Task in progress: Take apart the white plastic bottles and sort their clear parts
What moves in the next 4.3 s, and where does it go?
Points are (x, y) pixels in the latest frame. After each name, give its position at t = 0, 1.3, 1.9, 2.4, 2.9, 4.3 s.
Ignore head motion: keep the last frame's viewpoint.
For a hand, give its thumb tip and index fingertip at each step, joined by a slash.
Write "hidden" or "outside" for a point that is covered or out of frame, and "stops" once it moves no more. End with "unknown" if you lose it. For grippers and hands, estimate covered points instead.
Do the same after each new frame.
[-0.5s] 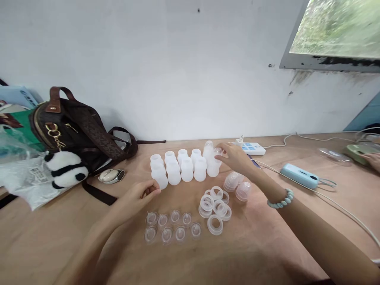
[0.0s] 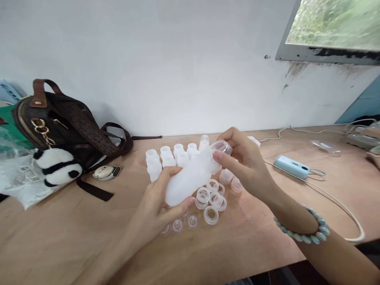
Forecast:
white plastic bottle: (190, 179) (191, 186) (180, 184) (184, 186) (170, 174) (208, 161)
clear screw ring: (214, 157) (211, 180) (204, 177) (205, 178) (217, 164) (217, 158)
clear silicone nipple: hidden hidden (209, 173) (211, 175) (222, 164) (220, 158)
left hand: (192, 196)/(185, 176) (186, 195)/(187, 179) (179, 192)/(174, 188) (181, 196)/(179, 181) (166, 179)/(169, 173) (167, 181)/(170, 168)
right hand: (211, 154)/(214, 153) (202, 167)/(206, 180) (201, 197)/(200, 164) (204, 189)/(202, 158) (215, 171)/(217, 159) (214, 164)/(211, 157)

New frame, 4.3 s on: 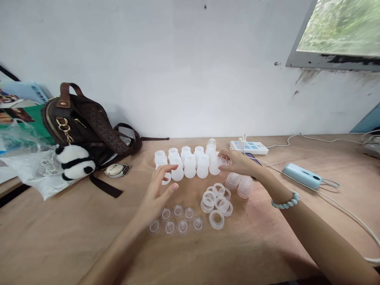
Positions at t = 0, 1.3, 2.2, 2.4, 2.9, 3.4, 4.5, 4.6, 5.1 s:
clear screw ring: (224, 162) (199, 203) (231, 168) (231, 166) (228, 165) (221, 189) (229, 211) (230, 212) (231, 216)
clear silicone nipple: (227, 162) (205, 205) (169, 186) (169, 192) (168, 202) stops
left hand: (176, 181)/(179, 169) (203, 201)/(203, 203) (168, 184)/(164, 191) (167, 188)/(162, 195) (167, 199)/(163, 204) (167, 192)/(168, 196) (168, 185)/(169, 187) (168, 185)/(169, 187) (171, 189)/(174, 194)
right hand: (221, 167)/(218, 160) (199, 218)/(196, 194) (228, 173)/(226, 160) (228, 169)/(228, 156) (225, 169)/(223, 157) (225, 192)/(220, 190) (235, 220)/(228, 209) (235, 222)/(229, 210) (235, 227)/(228, 214)

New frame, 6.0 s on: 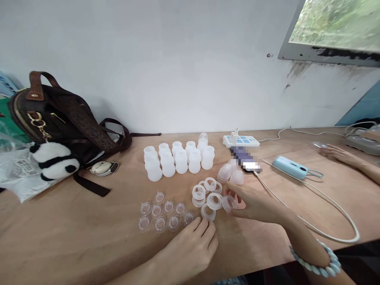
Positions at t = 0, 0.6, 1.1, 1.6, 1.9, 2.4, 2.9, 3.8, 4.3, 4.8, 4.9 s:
white plastic bottle: (202, 146) (202, 146) (202, 146) (202, 147) (202, 134) (190, 213) (167, 188) (186, 183) (181, 187) (183, 186) (180, 184)
clear dome cap: (203, 137) (203, 137) (203, 137) (204, 137) (230, 122) (226, 196) (231, 164) hidden hidden hidden hidden
clear screw ring: (229, 203) (214, 187) stops
clear screw ring: hidden hidden hidden hidden (222, 126) (216, 200) (191, 174) (203, 174) (201, 176) (203, 176) (201, 173)
clear silicone nipple: hidden hidden hidden hidden hidden hidden (197, 169) (204, 171) (208, 172) stops
left hand: (213, 245)/(213, 236) (201, 216)/(205, 198) (186, 197)/(188, 184) (161, 179)/(168, 178) (170, 181)/(170, 163) (188, 223)/(188, 203) (172, 193)/(167, 186) (183, 188)/(181, 174) (183, 193)/(181, 183) (181, 193)/(179, 178) (181, 192)/(177, 176)
right hand: (232, 210)/(228, 201) (218, 194)/(214, 189) (220, 176)/(214, 169) (202, 141)/(205, 135) (221, 125)/(226, 121) (220, 195)/(224, 197) (230, 169)/(229, 161) (198, 166)/(199, 172) (196, 174)/(198, 174) (199, 173)/(198, 169) (202, 184)/(200, 160)

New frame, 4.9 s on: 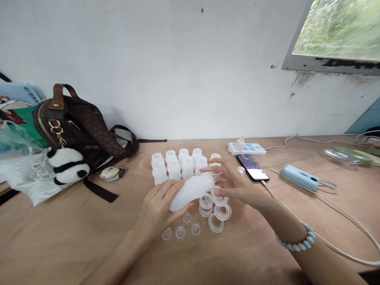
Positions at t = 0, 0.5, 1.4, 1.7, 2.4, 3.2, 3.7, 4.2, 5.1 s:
white plastic bottle: (190, 192) (176, 180) (190, 189) (222, 163) (211, 156) (212, 152) stops
clear screw ring: (210, 180) (224, 169) (208, 199) (237, 167) (222, 165) (196, 202) (196, 213) (225, 168) (207, 198)
clear silicone nipple: (217, 177) (226, 168) (211, 198) hidden hidden (202, 202) (204, 210) (165, 196) (155, 204)
left hand: (189, 199)/(186, 183) (174, 180)/(177, 180) (191, 198)/(190, 185) (180, 188)/(184, 172) (175, 185)/(181, 176) (196, 199)/(202, 205) (201, 209)/(191, 219) (163, 191)/(158, 200) (155, 197)/(154, 197)
right hand: (212, 193)/(208, 168) (224, 171)/(220, 162) (205, 202)/(205, 191) (229, 169)/(232, 170) (213, 168)/(217, 165) (197, 213)/(198, 206) (194, 236)/(191, 207) (222, 172)/(223, 160) (212, 202)/(200, 194)

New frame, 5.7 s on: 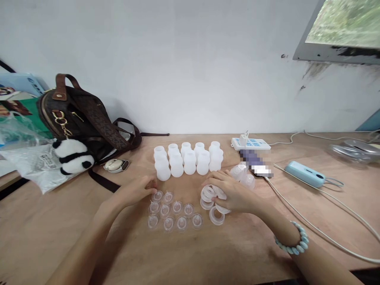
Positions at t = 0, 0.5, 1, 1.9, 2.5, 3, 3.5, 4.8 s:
left hand: (157, 189)/(156, 189) (157, 190)/(156, 189) (157, 190)/(156, 189) (157, 189)/(155, 190) (155, 190)/(156, 189) (155, 192)/(158, 194) (154, 167)/(155, 170) (155, 186)/(159, 184)
right hand: (217, 197)/(204, 189) (213, 197)/(202, 190) (214, 188)/(204, 182) (210, 188)/(203, 181) (213, 177)/(206, 178) (226, 171)/(222, 173) (243, 160)/(237, 163) (213, 189)/(216, 189)

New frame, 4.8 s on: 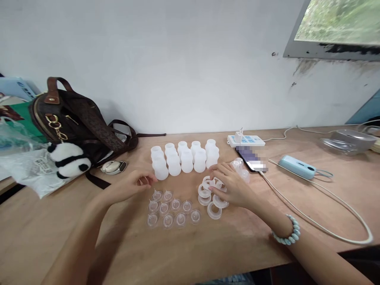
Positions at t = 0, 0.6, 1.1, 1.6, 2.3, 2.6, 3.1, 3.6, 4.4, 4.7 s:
clear silicone nipple: (157, 196) (157, 196) (157, 196) (157, 196) (157, 196) (157, 196) (157, 196) (157, 195) (202, 188) (206, 186)
left hand: (153, 185)/(158, 183) (162, 177)/(154, 187) (162, 178)/(154, 188) (163, 179)/(156, 188) (164, 183)/(155, 191) (164, 184)/(156, 192) (150, 194)/(159, 191) (156, 199)/(161, 195) (204, 190)/(198, 175) (205, 194)/(201, 176)
right hand: (210, 185)/(212, 185) (254, 146)/(263, 160) (237, 152)/(226, 159) (236, 153)/(222, 161) (234, 157)/(243, 165) (235, 157)/(246, 165) (242, 153)/(254, 163) (208, 186)/(206, 185) (206, 199)/(205, 181) (205, 194)/(203, 182)

